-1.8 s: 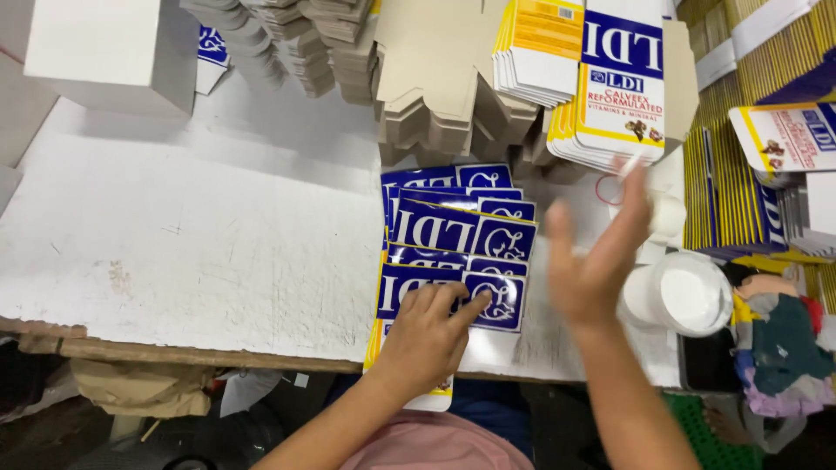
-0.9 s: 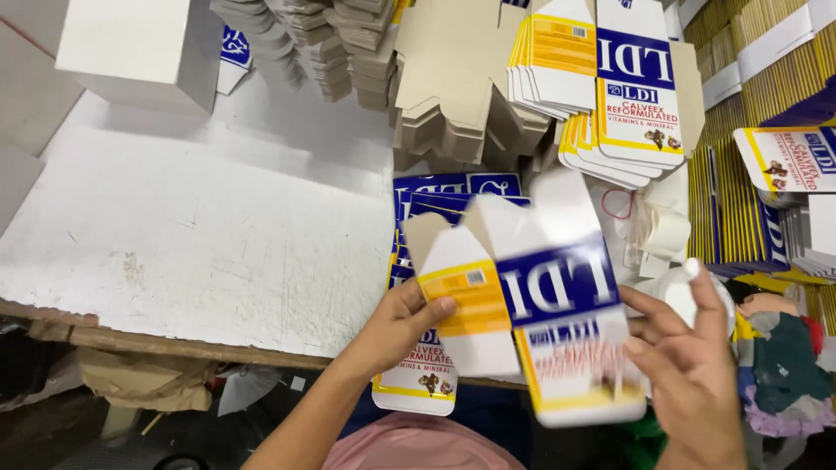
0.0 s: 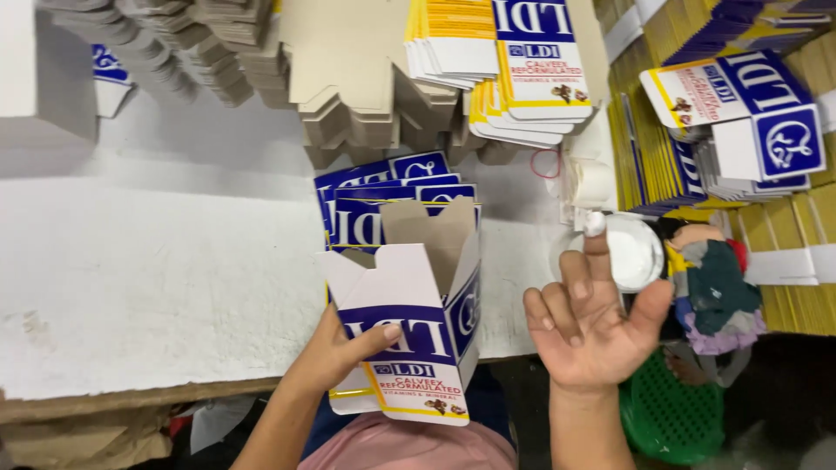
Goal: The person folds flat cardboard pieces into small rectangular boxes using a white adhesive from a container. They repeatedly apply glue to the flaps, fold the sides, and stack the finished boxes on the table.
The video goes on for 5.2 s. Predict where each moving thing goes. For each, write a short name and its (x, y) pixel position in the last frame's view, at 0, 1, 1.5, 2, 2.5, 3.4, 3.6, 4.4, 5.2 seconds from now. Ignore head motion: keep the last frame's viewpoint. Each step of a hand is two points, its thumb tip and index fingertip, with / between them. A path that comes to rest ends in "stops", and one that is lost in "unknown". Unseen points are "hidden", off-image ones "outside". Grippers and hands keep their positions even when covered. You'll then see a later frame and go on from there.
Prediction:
printed LDI carton: (408, 316) (412, 337) (407, 307) (403, 302) (400, 302) (407, 317) (403, 315) (374, 350) hidden
printed LDI carton: (516, 37) (516, 37) (516, 37) (516, 37) (516, 37) (516, 37) (514, 29) (480, 312) (411, 305)
left hand: (393, 331)/(392, 301) (384, 320)/(385, 268) (419, 323)/(349, 253) (415, 317)/(353, 257) (410, 314)/(350, 272) (418, 312)/(447, 279) (430, 312)/(442, 278) (397, 280)/(391, 247) (391, 303)/(353, 253)
right hand: (675, 290)/(589, 236) (461, 347)/(471, 256) (456, 281)/(502, 216) (494, 266)/(478, 241) (424, 289)/(427, 244) (497, 167)/(554, 109) (500, 88)/outside (530, 356)/(571, 213) (453, 285)/(501, 214)

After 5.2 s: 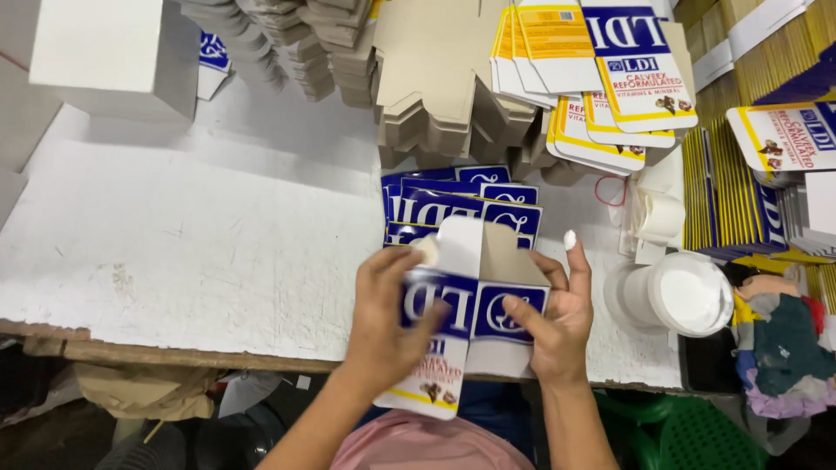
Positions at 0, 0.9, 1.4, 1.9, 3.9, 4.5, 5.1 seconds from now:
printed LDI carton: (464, 313) (455, 308) (461, 313) (443, 331) (457, 332) hidden hidden
stack of folded LDI cartons: (457, 209) (457, 209) (457, 209) (457, 209) (471, 271) (438, 381) (415, 368)
left hand: (445, 309)/(416, 254) (463, 331)/(411, 259) (456, 322)/(418, 280) (410, 284)/(406, 285) (466, 306)/(466, 190) (424, 405)/(448, 279) (392, 379)/(410, 300)
right hand: (509, 300)/(565, 236) (436, 292)/(426, 251) (497, 300)/(556, 244) (509, 280)/(515, 251) (723, 426)/(735, 395) (483, 393)/(536, 310) (500, 366)/(512, 323)

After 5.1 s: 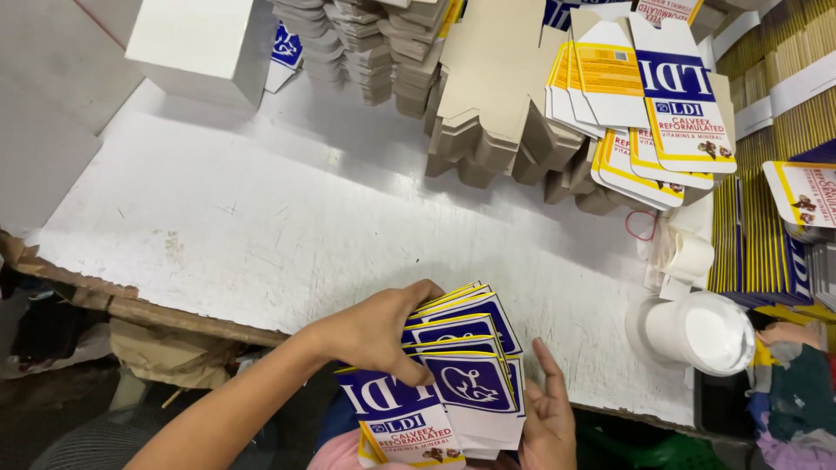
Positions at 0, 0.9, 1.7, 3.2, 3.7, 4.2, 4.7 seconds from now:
stack of folded LDI cartons: (441, 376) (465, 306) (479, 339) (517, 344) (490, 283) (496, 293) (536, 295)
left hand: (423, 382)/(444, 309) (459, 360)/(385, 247) (422, 311)/(427, 285) (466, 384)/(440, 324) (459, 331)/(437, 258) (472, 353)/(425, 275) (339, 312)/(362, 261)
right hand: (517, 389)/(532, 349) (540, 284)/(548, 253) (504, 398)/(673, 291) (646, 311)/(680, 282) (558, 312)/(582, 270) (577, 312)/(588, 285) (584, 307)/(582, 278)

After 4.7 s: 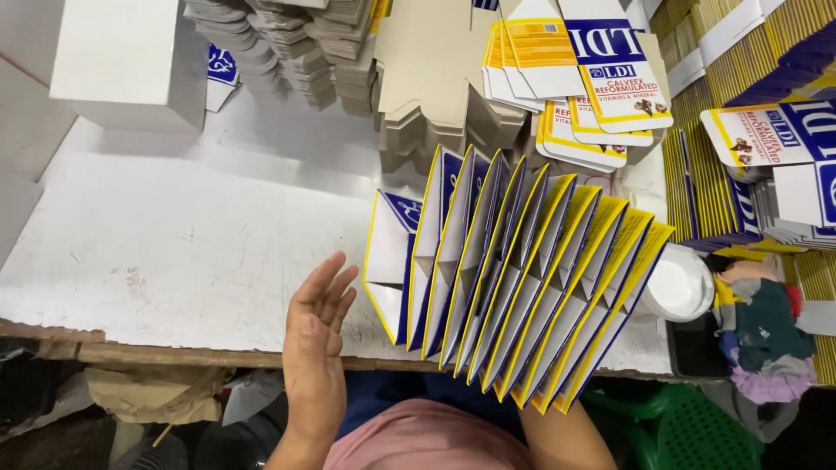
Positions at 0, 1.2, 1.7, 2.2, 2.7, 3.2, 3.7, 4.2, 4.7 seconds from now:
stack of folded LDI cartons: (509, 274) (512, 276) (543, 275) (545, 259) (539, 263) (532, 264) (529, 270) (530, 269) (564, 273)
left hand: (306, 317)/(328, 263) (510, 326)/(522, 303) (425, 400)/(414, 396) (331, 329)/(326, 328) (332, 278)/(329, 264) (409, 320)/(400, 302) (474, 348)/(493, 313) (480, 355)/(477, 350) (370, 289)/(371, 264)
right hand: (556, 280)/(552, 252) (517, 288)/(498, 269) (535, 292)/(512, 271) (518, 299)/(507, 281) (531, 299)/(523, 280) (544, 301)/(540, 283) (543, 300)/(544, 283) (546, 297)/(551, 281) (572, 281)/(589, 259)

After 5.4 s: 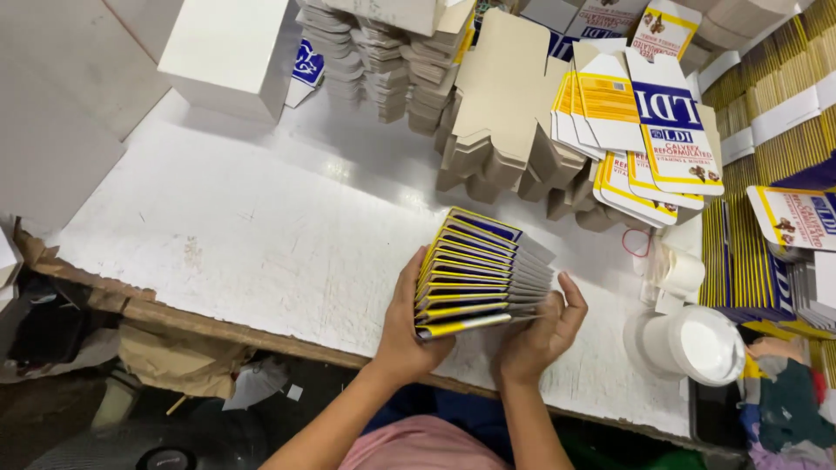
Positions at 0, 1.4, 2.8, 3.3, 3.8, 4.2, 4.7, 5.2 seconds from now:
stack of folded LDI cartons: (481, 277) (395, 291) (401, 286) (402, 279) (395, 280) (390, 276) (387, 275) (396, 291)
white rectangular block: (229, 52) (241, 5) (152, 226) (155, 211) stops
stack of folded LDI cartons: (306, 69) (306, 69) (306, 69) (291, 37) (297, 27) (287, 23) (265, 13) outside
left hand: (453, 326)/(421, 249) (309, 21)/outside (239, 182)/(184, 129) (276, 99)/(224, 26) (298, 11)/outside outside outside (80, 36)/(15, 6)
right hand: (548, 298)/(564, 278) (431, 249)/(468, 204) (435, 244)/(468, 202) (438, 246)/(474, 208) (433, 255)/(471, 218) (428, 249)/(466, 216) (423, 243)/(459, 205) (435, 241)/(469, 202)

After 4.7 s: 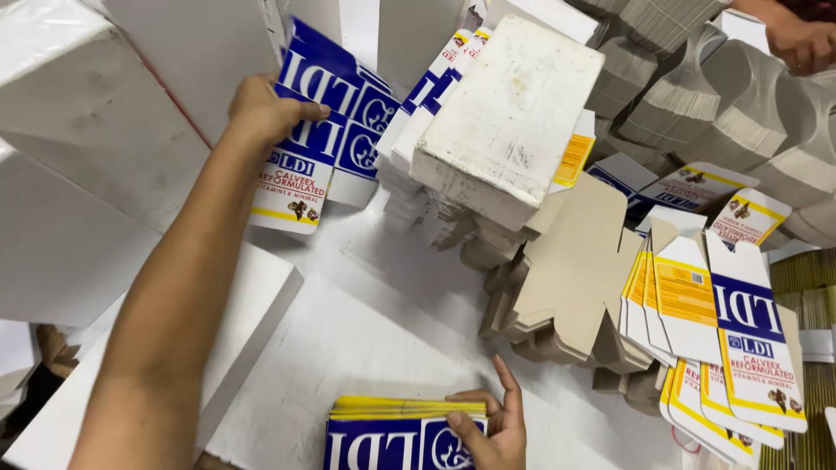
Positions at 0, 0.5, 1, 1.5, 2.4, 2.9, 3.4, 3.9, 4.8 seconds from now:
stack of folded LDI cartons: (405, 437) outside outside outside outside outside outside (545, 468) outside
stack of folded LDI cartons: (327, 131) (134, 260) (412, 448) (427, 428) (440, 389) outside outside (554, 377) (553, 377)
left hand: (325, 115)/(311, 98) (124, 280)/(57, 252) (388, 466)/(373, 420) outside/(374, 443) outside/(363, 354) outside outside outside/(479, 380) outside/(443, 389)
right hand: (451, 411)/(495, 359) (468, 430)/(509, 370) outside outside/(575, 411) (487, 458)/(563, 393) outside/(532, 449) outside outside/(635, 409) (614, 469)/(621, 439)

